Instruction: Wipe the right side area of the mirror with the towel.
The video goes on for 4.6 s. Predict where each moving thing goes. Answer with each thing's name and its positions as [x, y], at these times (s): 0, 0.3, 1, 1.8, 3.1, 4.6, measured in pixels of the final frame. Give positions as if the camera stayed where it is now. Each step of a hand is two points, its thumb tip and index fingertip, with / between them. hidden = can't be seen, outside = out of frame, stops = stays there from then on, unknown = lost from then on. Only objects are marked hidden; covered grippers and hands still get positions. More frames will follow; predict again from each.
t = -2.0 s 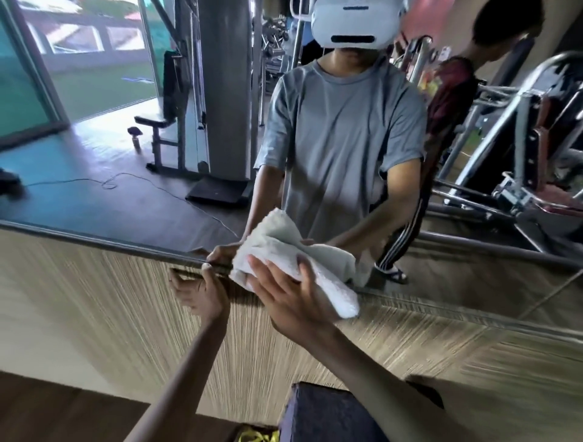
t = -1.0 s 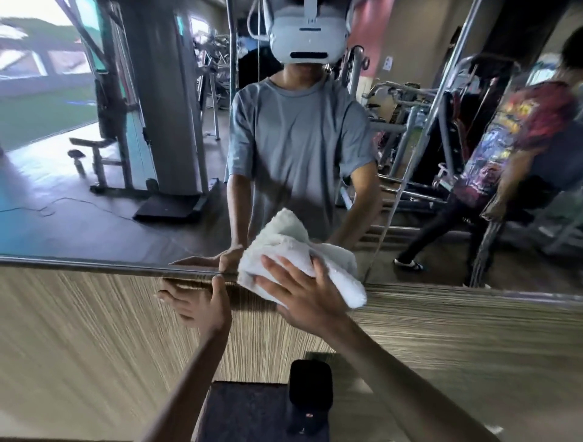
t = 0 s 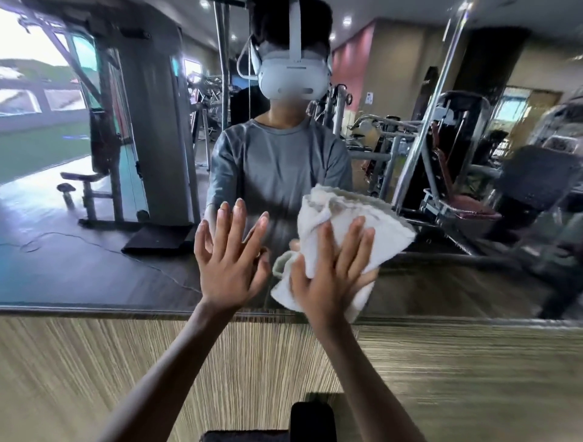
white towel: [346, 251] [355, 268] [373, 162] [391, 173] outside outside
left hand: [265, 246]/[264, 210] [264, 247]/[262, 211] [276, 145]/[259, 93] [273, 149]/[263, 100] outside outside
right hand: [298, 253]/[324, 219] [325, 285]/[335, 249] [323, 170]/[347, 109] [351, 184]/[366, 127] outside outside

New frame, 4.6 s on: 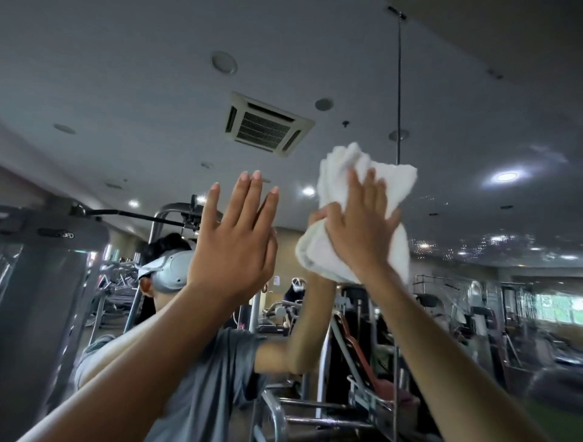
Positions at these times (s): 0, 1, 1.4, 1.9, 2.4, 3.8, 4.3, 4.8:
white towel: [360, 214] [363, 170] [376, 147] [374, 129] [374, 132] [363, 111] [351, 104] [260, 92]
left hand: [273, 226]/[268, 186] [298, 168]/[283, 114] [294, 143]/[273, 129] [297, 138]/[282, 83] [297, 137]/[283, 86] [286, 148]/[264, 89] [220, 129]/[226, 93] [152, 126]/[157, 90]
right hand: [337, 198]/[355, 167] [339, 155]/[348, 122] [355, 135]/[366, 105] [355, 113]/[362, 84] [361, 124]/[354, 94] [340, 87]/[356, 79] [329, 88]/[333, 63] [241, 94]/[219, 58]

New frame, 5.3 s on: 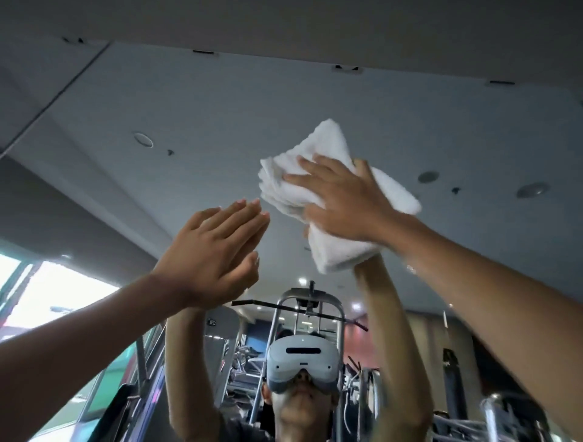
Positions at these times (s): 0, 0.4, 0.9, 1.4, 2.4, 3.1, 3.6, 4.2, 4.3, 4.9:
white towel: [332, 193] [336, 162] [351, 162] [303, 171] [98, 155] [73, 152] [59, 185] [65, 191] [92, 177] [154, 210]
left hand: [257, 252]/[263, 217] [251, 251]/[262, 215] [239, 236]/[239, 196] [152, 254]/[160, 219] outside/[23, 207] outside outside outside outside outside
right hand: [304, 202]/[286, 173] [302, 153]/[311, 131] [318, 148]/[332, 134] [271, 162]/[284, 141] [59, 152]/[54, 130] [28, 144]/[21, 130] [16, 192]/[0, 178] [22, 194]/[7, 175] [50, 177]/[57, 152] [108, 221]/[120, 185]

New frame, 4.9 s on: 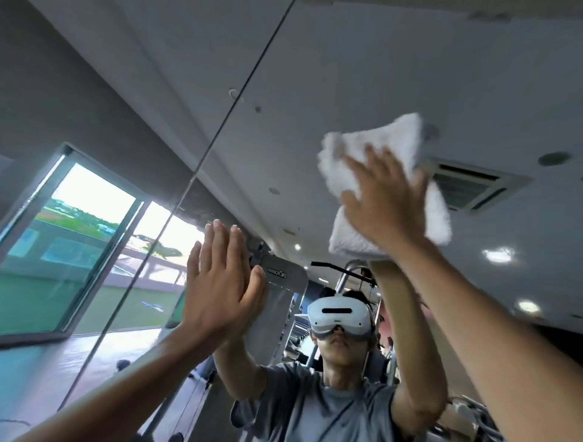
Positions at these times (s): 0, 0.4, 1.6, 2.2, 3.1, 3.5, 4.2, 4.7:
white towel: [383, 187] [495, 180] outside outside outside outside outside outside
left hand: [256, 264]/[232, 223] [327, 279]/[298, 232] outside/[578, 334] outside outside outside outside outside/[566, 392]
right hand: [346, 193]/[343, 157] [468, 180]/[449, 146] outside outside outside outside outside outside

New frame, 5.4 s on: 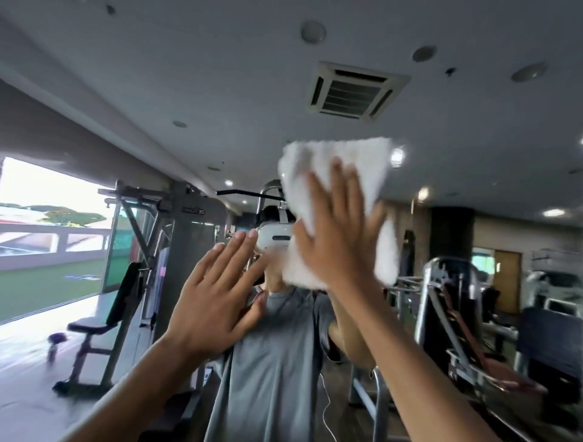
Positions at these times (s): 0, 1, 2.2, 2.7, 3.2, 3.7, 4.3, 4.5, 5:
white towel: [339, 210] [221, 167] outside outside outside [27, 213] [139, 245] [66, 314] [217, 269]
left hand: [261, 290]/[265, 246] [21, 264]/[11, 225] outside outside outside outside outside outside [118, 397]/[97, 356]
right hand: [300, 219]/[315, 173] [177, 173]/[199, 130] outside outside outside outside [103, 269]/[105, 218] [34, 349]/[17, 297] [171, 284]/[190, 231]

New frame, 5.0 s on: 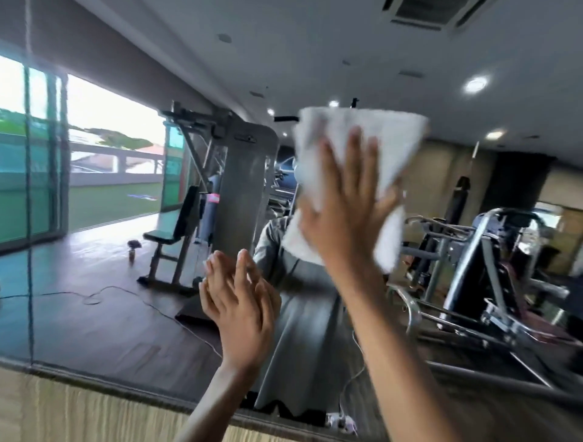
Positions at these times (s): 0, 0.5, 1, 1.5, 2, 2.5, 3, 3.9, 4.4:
white towel: [353, 184] [505, 228] outside outside outside outside outside outside [534, 376]
left hand: [258, 285]/[237, 251] [316, 296]/[280, 260] [386, 324]/[360, 283] [463, 328]/[445, 287] [537, 348]/[533, 302] [528, 367]/[521, 318] [504, 384]/[502, 340] [421, 404]/[400, 360] [365, 390]/[337, 349]
right hand: [308, 194]/[327, 143] [459, 219]/[491, 184] [539, 311]/[559, 267] [558, 332]/[571, 285] outside [574, 337]/outside [577, 361]/outside [570, 378]/outside [485, 375]/[510, 340]

